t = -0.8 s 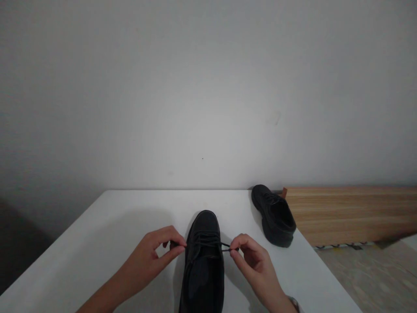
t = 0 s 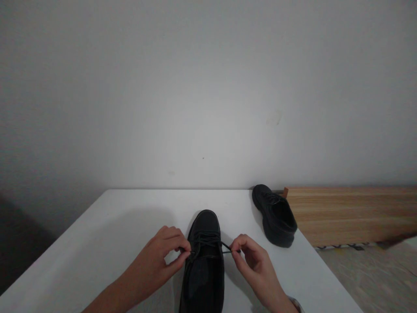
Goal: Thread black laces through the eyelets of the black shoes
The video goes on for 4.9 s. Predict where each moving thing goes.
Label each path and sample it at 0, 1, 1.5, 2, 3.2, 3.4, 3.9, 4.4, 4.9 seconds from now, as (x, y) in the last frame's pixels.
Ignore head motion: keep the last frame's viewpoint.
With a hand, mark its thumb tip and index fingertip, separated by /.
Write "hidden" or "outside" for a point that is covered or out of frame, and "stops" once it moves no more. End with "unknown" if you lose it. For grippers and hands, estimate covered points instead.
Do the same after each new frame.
left hand: (188, 250)/(190, 258) (188, 253)/(198, 256) (195, 256)/(206, 257) (200, 247)/(208, 258) (210, 235)/(214, 242) (217, 240)/(219, 250) (215, 250)/(221, 253) (206, 243)/(203, 251) (209, 243)/(207, 249)
right hand: (233, 249)/(232, 254) (235, 255)/(234, 259) (227, 253)/(217, 249) (219, 247)/(213, 255) (219, 232)/(220, 213) (212, 234)/(212, 221) (220, 230)/(211, 229) (223, 240)/(219, 243) (233, 245)/(229, 249)

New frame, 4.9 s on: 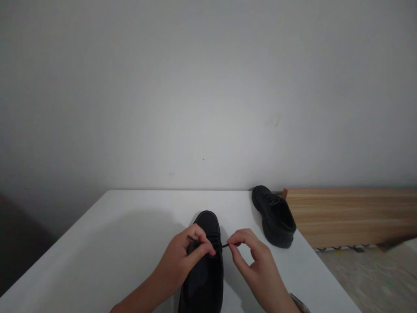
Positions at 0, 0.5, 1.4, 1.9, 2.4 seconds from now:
left hand: (209, 243)/(207, 248) (216, 248)/(217, 255) (205, 244)/(215, 253) (206, 246)/(214, 257) (199, 249)/(209, 260)
right hand: (232, 245)/(228, 249) (219, 238)/(212, 241) (215, 243)/(211, 248) (213, 242)/(211, 246) (219, 246)/(213, 247)

